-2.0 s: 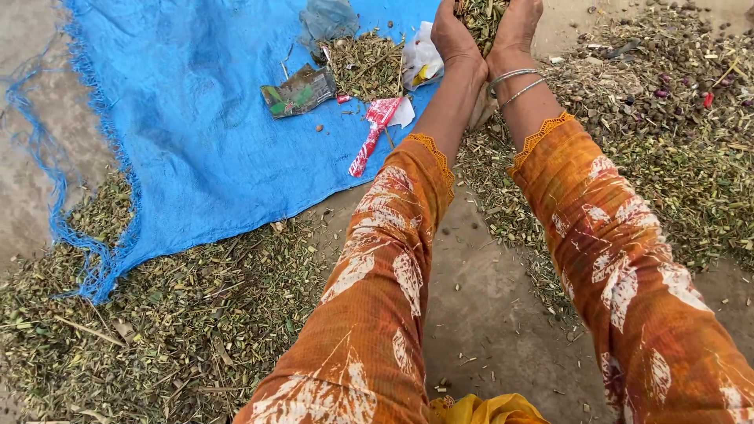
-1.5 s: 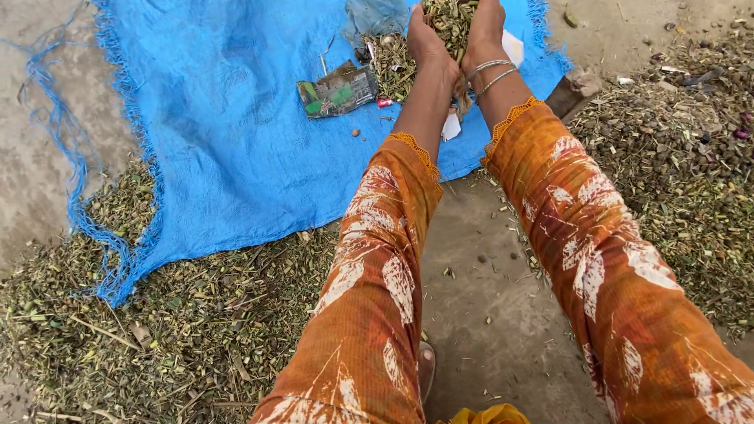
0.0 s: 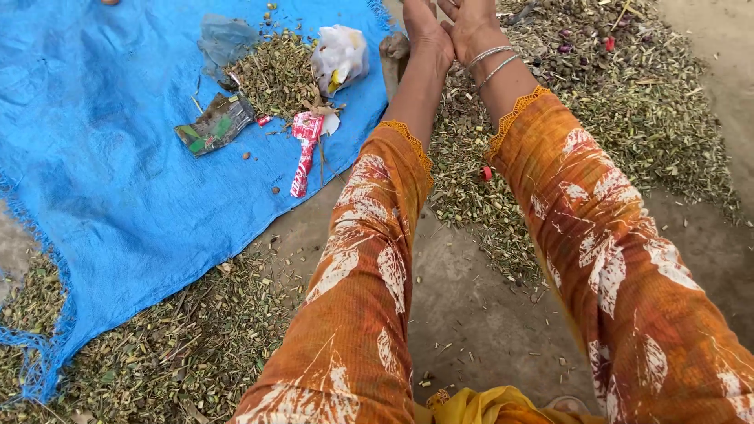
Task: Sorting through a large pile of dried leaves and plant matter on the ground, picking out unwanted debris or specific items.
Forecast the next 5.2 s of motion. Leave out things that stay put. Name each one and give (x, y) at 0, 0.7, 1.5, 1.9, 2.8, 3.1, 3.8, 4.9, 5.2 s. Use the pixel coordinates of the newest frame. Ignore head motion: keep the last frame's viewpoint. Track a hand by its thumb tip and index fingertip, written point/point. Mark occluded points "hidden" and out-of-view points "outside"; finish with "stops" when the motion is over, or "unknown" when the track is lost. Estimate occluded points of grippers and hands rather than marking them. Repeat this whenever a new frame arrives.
left hand: outside (536, 82)/(528, 91) (560, 113)/(536, 108) (549, 112)/(532, 107) (547, 110)/(538, 105) (546, 105)/(531, 96) (525, 79)/(508, 71) (513, 93)/(506, 94) (505, 100)/(501, 97)
right hand: outside (569, 81)/(547, 91) (593, 131)/(607, 124) (603, 112)/(607, 101) (552, 115)/(553, 105) (596, 106)/(607, 87) (548, 80)/(555, 57) (556, 102)/(557, 93) (529, 102)/(525, 93)

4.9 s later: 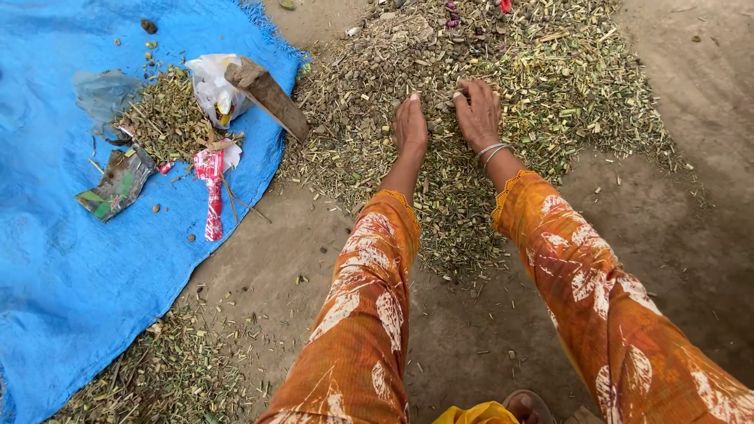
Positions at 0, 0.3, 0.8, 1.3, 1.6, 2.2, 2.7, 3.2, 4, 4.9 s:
handful of dried leaves: hidden (420, 114) (423, 115) (423, 122) (424, 118) (413, 97) (360, 75) (268, 70) (152, 146) hidden
left hand: (413, 95)/(411, 95) (408, 103)/(408, 99) (409, 110)/(412, 101) (389, 113)/(410, 95) (390, 107)/(406, 86) (393, 80)/(383, 65) (331, 59)/(325, 40) (221, 59)/(230, 38) (110, 162)/(109, 137) (75, 192)/(115, 181)
right hand: (456, 96)/(456, 85) (424, 105)/(420, 96) (419, 108)/(418, 101) (444, 92)/(427, 93) (449, 87)/(432, 81) (423, 71)/(413, 50) (373, 49)/(358, 20) (272, 40)/(253, 26) (145, 109)/(129, 106) (123, 104)/(140, 93)

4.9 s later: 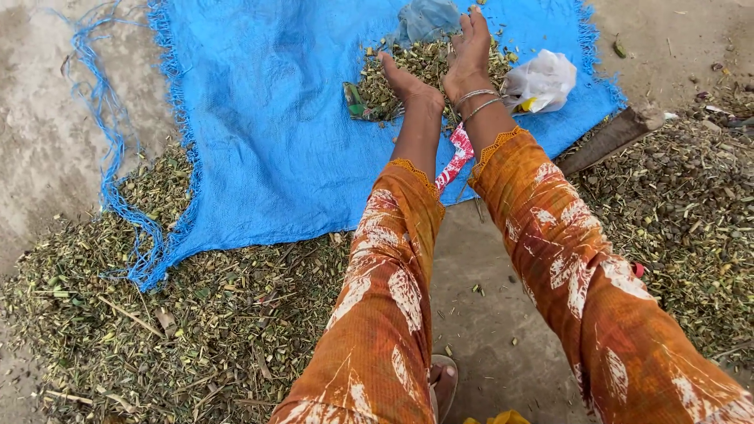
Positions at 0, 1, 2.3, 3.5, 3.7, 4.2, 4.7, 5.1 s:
red bottle cap: (639, 270) hidden hidden (750, 243) (745, 242) outside outside outside
left hand: (380, 53)/(388, 62) (569, 29)/(570, 19) (688, 224)/(671, 235) (681, 199)/(657, 200) (697, 205)/(680, 210) (741, 227)/outside outside outside
right hand: (478, 13)/(474, 9) (686, 17)/(641, 3) (706, 258)/(680, 254) (742, 257)/(739, 227) (717, 247)/(718, 222) outside outside outside

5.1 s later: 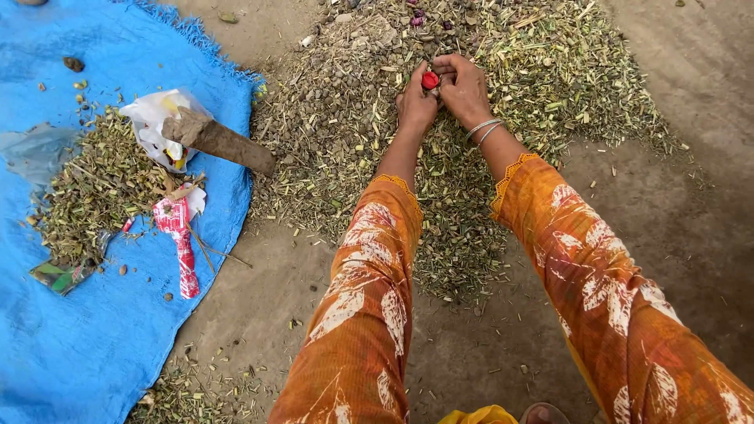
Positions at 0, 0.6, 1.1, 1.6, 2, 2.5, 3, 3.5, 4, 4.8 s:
red bottle cap: (430, 80) (413, 99) (391, 123) (381, 128) (374, 131) (379, 127) (381, 128) (388, 125) (394, 120) (392, 127)
left hand: (434, 94)/(422, 61) (405, 96)/(409, 80) (386, 111)/(390, 98) (381, 112)/(379, 99) (377, 113)/(377, 104) (381, 110)/(379, 101) (380, 107)/(378, 102) (372, 108)/(379, 94) (383, 109)/(388, 95) (390, 110)/(389, 96)
right hand: (445, 78)/(436, 62) (419, 91)/(420, 74) (397, 123)/(388, 102) (391, 122)/(378, 101) (384, 122)/(370, 107) (390, 125)/(381, 109) (382, 131)/(377, 98) (387, 127)/(386, 100) (405, 101)/(394, 95) (400, 117)/(391, 104)

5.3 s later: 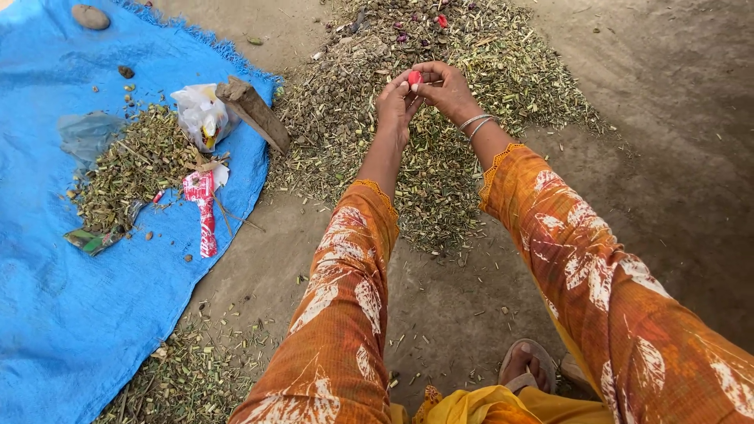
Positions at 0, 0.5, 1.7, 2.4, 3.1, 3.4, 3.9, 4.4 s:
red bottle cap: (413, 79) (440, 79) (620, 155) (640, 174) (641, 194) stops
left hand: (405, 84)/(411, 71) (430, 87)/(436, 71) (601, 163)/(611, 149) (618, 181)/(635, 172) (573, 133)/(580, 119) (497, 103)/(501, 92) (420, 108)/(419, 99) (427, 106)/(428, 100)
right hand: (413, 86)/(412, 69) (437, 87)/(441, 72) (614, 159)/(627, 152) (633, 187)/(649, 173) (602, 130)/(608, 121) (539, 103)/(541, 95) (492, 106)/(500, 98) (444, 102)/(443, 91)

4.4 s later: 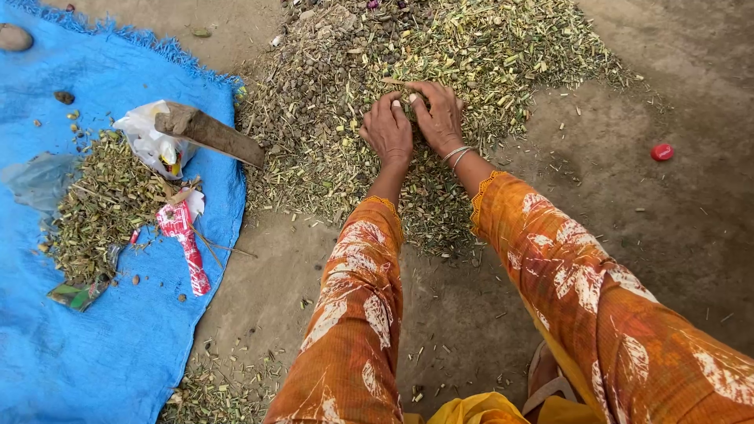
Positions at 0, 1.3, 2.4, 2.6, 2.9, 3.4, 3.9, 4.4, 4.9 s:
handful of dried leaves: (406, 106) (404, 117) (402, 114) (399, 114) (391, 112) (362, 128) (315, 157) (234, 175) (141, 183)
left hand: (397, 104)/(398, 96) (396, 115)/(396, 105) (363, 111)/(382, 102) (359, 112)/(379, 100) (351, 112)/(371, 99) (323, 128)/(341, 114) (276, 161)/(293, 142) (199, 187)/(208, 164) (98, 205)/(111, 178)
right hand: (414, 98)/(411, 85) (405, 105)/(403, 102) (439, 88)/(413, 84) (438, 89)/(412, 82) (429, 87)/(405, 78) (396, 103)/(373, 93) (340, 129)/(317, 123) (250, 142)/(228, 142) (148, 134)/(140, 136)

